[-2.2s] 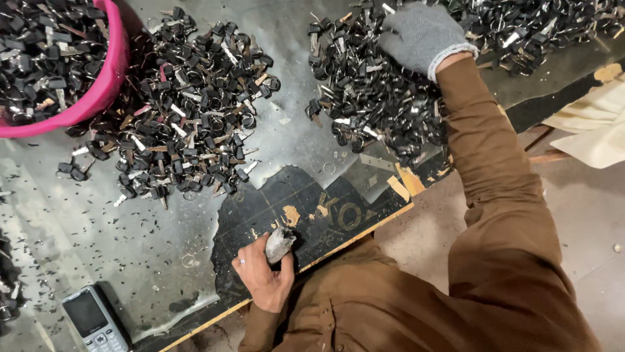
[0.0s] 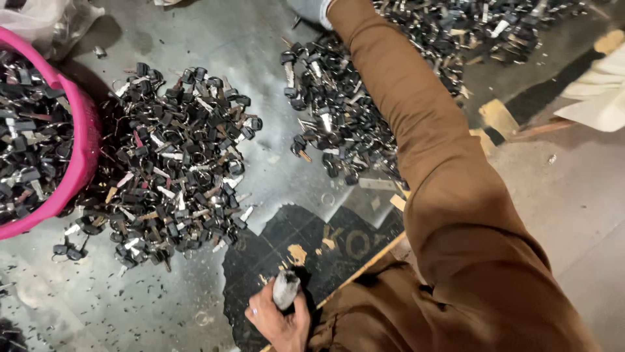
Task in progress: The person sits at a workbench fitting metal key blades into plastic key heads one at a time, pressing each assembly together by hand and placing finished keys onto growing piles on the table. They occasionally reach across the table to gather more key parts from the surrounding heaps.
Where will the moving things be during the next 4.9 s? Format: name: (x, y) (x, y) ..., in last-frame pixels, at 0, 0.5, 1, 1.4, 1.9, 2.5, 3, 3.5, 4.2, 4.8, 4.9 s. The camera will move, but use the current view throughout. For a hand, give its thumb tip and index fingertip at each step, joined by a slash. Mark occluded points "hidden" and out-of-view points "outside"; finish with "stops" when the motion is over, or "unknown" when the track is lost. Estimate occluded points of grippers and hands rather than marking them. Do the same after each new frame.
tape-wrapped hand tool: (285, 289) (288, 275) (285, 231) (303, 36) (368, 44) (372, 107) (337, 107) hidden hidden (387, 36) (365, 86)
heap of black-headed keys on rings: (342, 108) (342, 108) (342, 108) (378, 108) (386, 114) (382, 131) (371, 133) (374, 121) (380, 122) (380, 133) (382, 127)
left hand: (296, 291)/(272, 279) (297, 281)/(276, 267) (297, 242)/(282, 217) (317, 39)/(302, 32) (385, 31)/(379, 32) (379, 134)/(375, 95) (349, 121)/(334, 90) unknown

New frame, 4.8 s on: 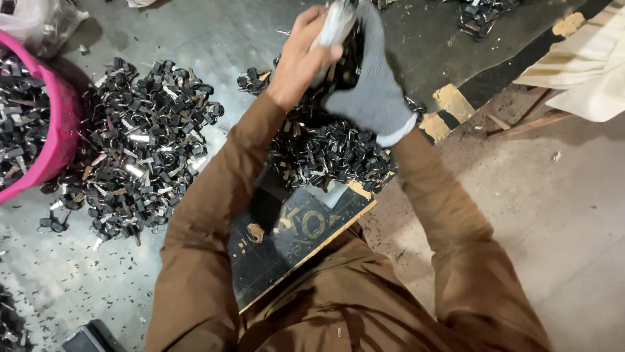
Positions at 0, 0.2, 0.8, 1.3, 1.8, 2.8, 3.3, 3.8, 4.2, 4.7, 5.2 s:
tape-wrapped hand tool: (335, 25) (317, 73) (270, 64) (297, 16) (286, 29) hidden hidden (269, 148) (324, 225) (311, 243) (272, 232)
heap of black-headed keys on rings: (332, 117) (332, 111) (322, 116) (336, 110) (337, 117) (347, 137) (344, 129) (348, 138) stops
left hand: (333, 56)/(339, 22) (319, 97)/(320, 60) (278, 79)/(276, 55) (301, 25)/(304, 24) (290, 41)/(295, 39) unknown
right hand: (324, 97)/(370, 11) (309, 130)/(347, 53) (349, 94)/(363, 81) (337, 15)/(347, 6) (340, 45)/(350, 28) (367, 185)/(373, 160) (355, 168)/(360, 144) (342, 218)/(349, 200) (300, 242)/(307, 213) (293, 259)/(297, 233) (272, 234)/(262, 220)

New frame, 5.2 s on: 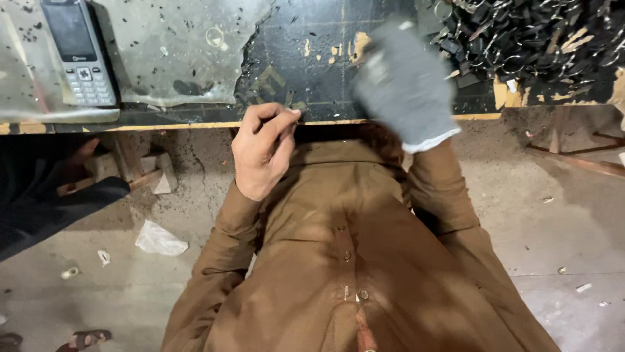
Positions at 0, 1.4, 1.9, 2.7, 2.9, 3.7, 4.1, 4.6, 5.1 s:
tape-wrapped hand tool: (376, 68) (364, 82) (363, 94) (356, 74) (358, 75) (366, 80) (371, 83) (400, 46) hidden
pair of black-headed keys on a ring: hidden (340, 50) (341, 47) (345, 46) (345, 43) (321, 49) (333, 82) (362, 45) (345, 47)
left hand: (286, 133)/(294, 116) (329, 72)/(332, 60) (328, 71)/(332, 60) (332, 68)/(333, 58) (329, 72)/(332, 61) (316, 78)/(307, 43) (326, 98)/(324, 63) (337, 77)/(350, 55) (328, 73)/(335, 66)
right hand: (370, 71)/(381, 43) (350, 96)/(370, 67) (359, 94)/(365, 72) (348, 79)/(350, 52) (340, 77)/(341, 61) (331, 90)/(330, 65) (351, 103)/(361, 45) (374, 53)/(406, 4) (348, 84)/(350, 55)

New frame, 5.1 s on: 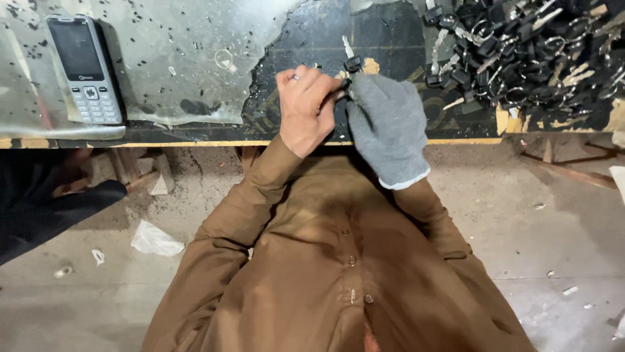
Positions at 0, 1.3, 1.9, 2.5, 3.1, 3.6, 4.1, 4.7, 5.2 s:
tape-wrapped hand tool: hidden hidden (425, 111) hidden hidden hidden hidden (375, 110) (360, 109)
pair of black-headed keys on a ring: (351, 68) (325, 80) hidden hidden hidden hidden hidden hidden hidden
left hand: (333, 92)/(340, 87) (324, 107)/(322, 75) (408, 21)/outside (343, 73)/(351, 54) (332, 86)/(342, 76) (340, 79)/(341, 72) (340, 75)/(340, 70) (333, 74)/(323, 37) (334, 86)/(329, 61)
right hand: (353, 105)/(356, 79) (345, 107)/(341, 87) (391, 122)/(434, 78) (376, 88)/(395, 57) (351, 91)/(351, 73) (350, 87)/(351, 75) (352, 85)/(355, 66) (367, 109)/(375, 86) (347, 93)/(347, 74)

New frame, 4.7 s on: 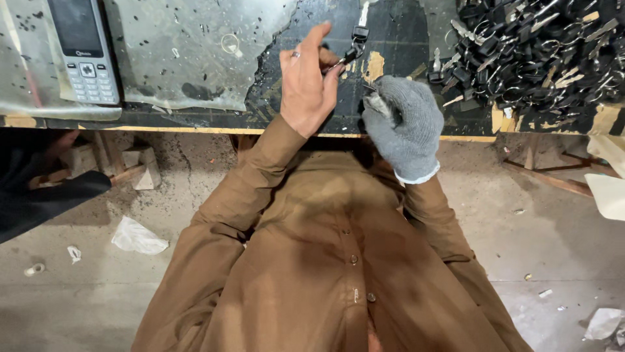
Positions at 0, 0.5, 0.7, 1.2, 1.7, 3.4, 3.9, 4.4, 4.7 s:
tape-wrapped hand tool: (378, 105) (363, 103) (357, 103) (376, 98) (397, 93) (431, 109) (428, 106) (421, 106) (388, 127)
pair of black-headed keys on a ring: (355, 46) (359, 47) (345, 54) (337, 50) (338, 80) hidden hidden hidden hidden
left hand: (336, 69)/(329, 30) (336, 80)/(334, 55) (325, 74)/(329, 62) (322, 93)/(325, 65) (326, 98)/(333, 67) (332, 42)/(347, 18) outside unknown
right hand: (370, 103)/(380, 80) (351, 86)/(352, 67) (352, 107)/(359, 85) (335, 95)/(333, 71) (375, 107)/(396, 46) (436, 107)/(453, 67) (397, 114)/(442, 69) (389, 112)/(435, 70) (357, 129)/(390, 96)

